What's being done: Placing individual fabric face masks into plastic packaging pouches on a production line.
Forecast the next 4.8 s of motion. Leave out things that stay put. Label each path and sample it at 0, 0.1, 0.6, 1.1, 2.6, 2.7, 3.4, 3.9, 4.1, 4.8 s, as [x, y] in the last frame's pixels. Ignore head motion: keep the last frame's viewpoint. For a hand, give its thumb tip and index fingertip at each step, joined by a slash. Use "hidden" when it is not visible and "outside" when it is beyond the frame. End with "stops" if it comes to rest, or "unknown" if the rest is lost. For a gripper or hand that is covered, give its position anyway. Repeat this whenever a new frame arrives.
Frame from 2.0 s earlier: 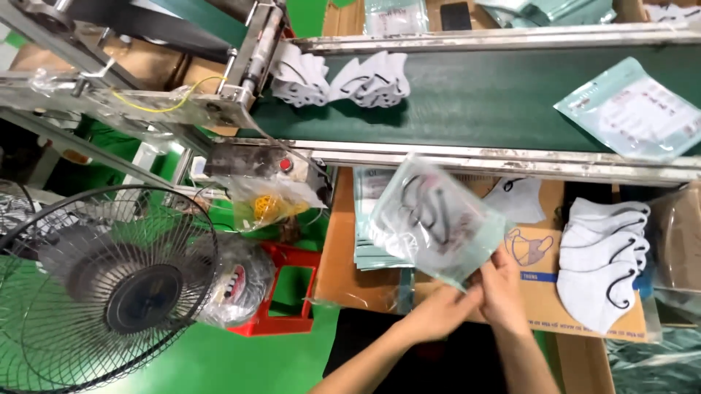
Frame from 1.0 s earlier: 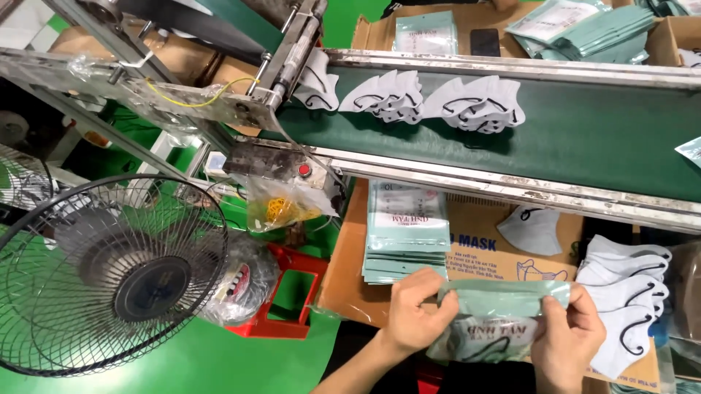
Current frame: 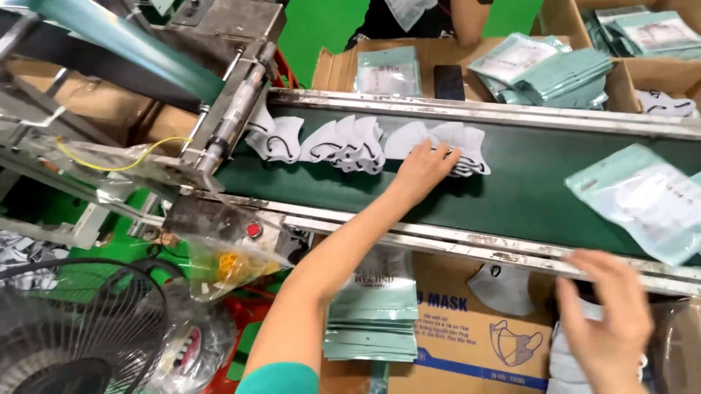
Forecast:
bunch of grey face masks: [440, 148] [443, 142] [500, 345] [476, 355] [410, 308] [415, 327] [425, 331] [424, 283] [429, 268] hidden
mint plastic mask pouch: [375, 282] [375, 282] [375, 282] [375, 282] [375, 282] [375, 282] [431, 269] [410, 263] [425, 256] [454, 362]
left hand: [441, 173]/[454, 148] [449, 163]/[459, 150] [471, 360]/[483, 311] [465, 376]/[455, 307] [386, 286]/[390, 283] [391, 300]/[394, 292] [389, 310]/[375, 289] [421, 322]/[421, 312] [449, 363]/[450, 367] [396, 331]/[399, 319]
right hand: [570, 279]/[580, 266] [545, 285]/[555, 267] [495, 344]/[503, 317] [477, 375]/[510, 312] [426, 304]/[426, 291] [421, 308]/[434, 288] [450, 317]/[461, 295] [439, 325]/[439, 316] [456, 320]/[455, 313] [479, 332]/[482, 324]

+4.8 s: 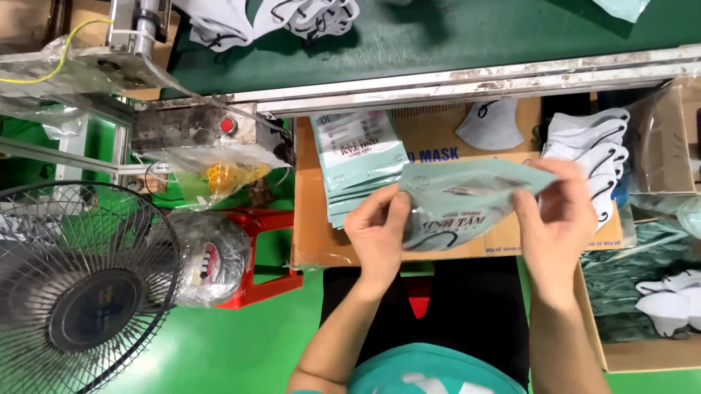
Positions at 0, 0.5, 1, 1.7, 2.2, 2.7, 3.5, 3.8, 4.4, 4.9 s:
mint plastic mask pouch: [466, 202] [472, 228] [489, 206] [524, 1] stops
bunch of grey face masks: [589, 153] [589, 153] [589, 153] [629, 172] [585, 181] [474, 210] [505, 198] [498, 197] [426, 174] [362, 183]
mint plastic mask pouch: [357, 148] [357, 148] [357, 148] [357, 148] [357, 148] [357, 148] [357, 148] [357, 148] [353, 146] [294, 130]
left hand: [413, 202]/[414, 190] [431, 214]/[428, 208] [450, 178]/[448, 170] [564, 153]/[583, 125] [507, 209]/[492, 168] [421, 219]/[423, 204] [492, 228]/[466, 153] [477, 216]/[471, 162] [376, 173]/[376, 167] [349, 160]/[346, 156]
right hand: [503, 195]/[506, 187] [510, 195]/[509, 194] [492, 205]/[501, 188] [537, 204]/[616, 174] [556, 200]/[583, 181] [500, 136]/[529, 99] [479, 225]/[545, 152] [493, 216]/[529, 164] [466, 164]/[461, 152] [395, 179]/[402, 173]

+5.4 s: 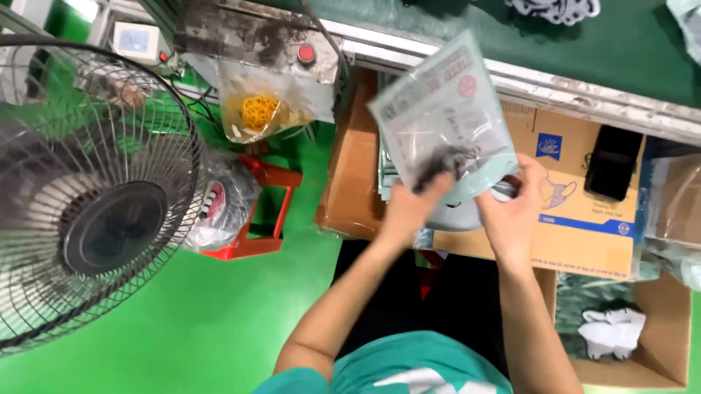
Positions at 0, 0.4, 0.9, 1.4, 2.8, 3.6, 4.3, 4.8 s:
bunch of grey face masks: [460, 192] [528, 179] hidden hidden hidden hidden hidden hidden
mint plastic mask pouch: [446, 123] [531, 151] [698, 292] [565, 249] [678, 182] hidden hidden hidden
bunch of grey face masks: [553, 10] [553, 10] [553, 10] [553, 10] [553, 10] [640, 149] [580, 204] [581, 201]
left hand: [444, 176]/[439, 156] [526, 195]/[517, 183] [605, 293]/[612, 272] [461, 216]/[462, 202] [578, 184]/[581, 172] [622, 155]/[641, 146] [568, 227]/[564, 176] [557, 215]/[577, 176]
right hand: [479, 176]/[510, 155] [549, 212]/[543, 200] [574, 250]/[592, 227] [572, 195]/[568, 196] [565, 177]/[556, 172] [649, 167]/[689, 114] [560, 221]/[620, 168] [566, 210]/[598, 177]

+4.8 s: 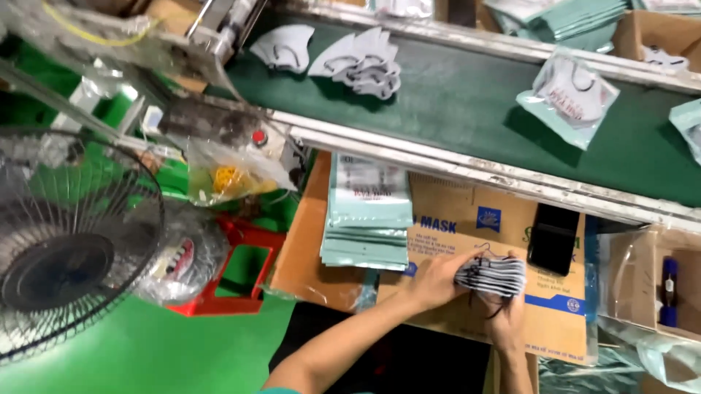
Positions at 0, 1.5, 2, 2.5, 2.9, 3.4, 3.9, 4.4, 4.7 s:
bunch of grey face masks: [491, 274] [424, 260] [426, 258] [427, 236] hidden hidden hidden hidden hidden
mint plastic mask pouch: [370, 192] [424, 212] [406, 235] [416, 231] [416, 279] [446, 294] [446, 299] [455, 290] [566, 204]
left hand: [472, 285]/[487, 249] [423, 261]/[423, 255] [416, 268]/[398, 241] [436, 295]/[431, 272] [421, 294]/[421, 261] [399, 286]/[402, 274] [417, 295]/[418, 291] [449, 288]/[449, 277] [479, 192]/[482, 140]
right hand: [485, 284]/[515, 255] [439, 256]/[450, 236] [445, 256]/[473, 230] [444, 277]/[441, 261] [454, 300]/[457, 284] [495, 282]/[500, 271] [475, 290]/[477, 290] [468, 290]/[467, 289] [561, 207]/[571, 207]

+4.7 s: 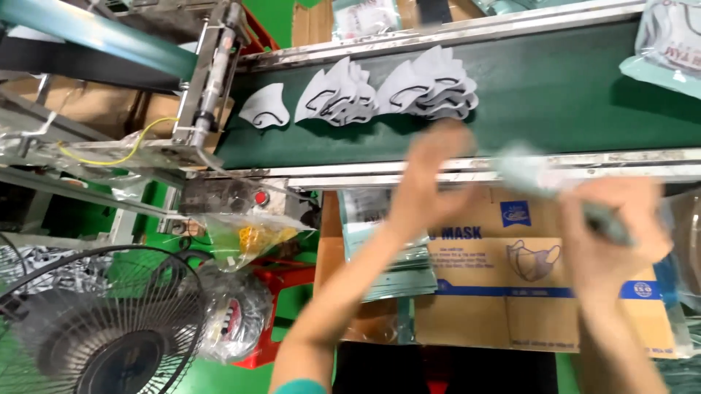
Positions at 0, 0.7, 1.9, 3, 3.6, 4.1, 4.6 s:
mint plastic mask pouch: [559, 192] [615, 110] [615, 110] [615, 110] [615, 110] [615, 110] hidden
bunch of grey face masks: [429, 85] [519, 235] [468, 221] [450, 243] [446, 181] hidden hidden
mint plastic mask pouch: [375, 221] [375, 221] [384, 186] [412, 192] [436, 181] [457, 263] [479, 273]
left hand: [472, 191]/[461, 142] [498, 261]/[502, 196] [390, 210]/[391, 204] [426, 239]/[422, 223] [468, 281]/[470, 282] [452, 258]/[456, 246] [427, 259]/[423, 258]
right hand: [555, 195]/[564, 194] [514, 251]/[525, 209] [495, 212]/[493, 199] [455, 235]/[471, 212] [475, 237]/[466, 226] [471, 269]/[475, 265] [522, 245]/[523, 246]

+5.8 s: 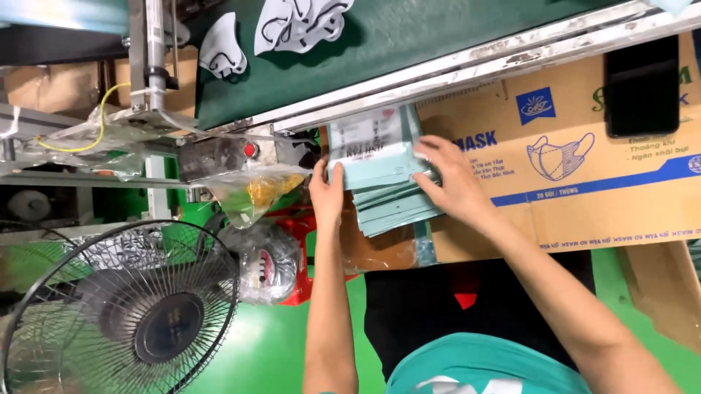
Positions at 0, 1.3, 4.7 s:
stack of empty mint pouches: [383, 170] [392, 161] [405, 180]
left hand: [338, 165]/[331, 158] [361, 154]/[343, 139] [492, 229]/[488, 196]
right hand: [419, 175]/[419, 144] [422, 154]/[444, 122] [475, 26]/[421, 8]

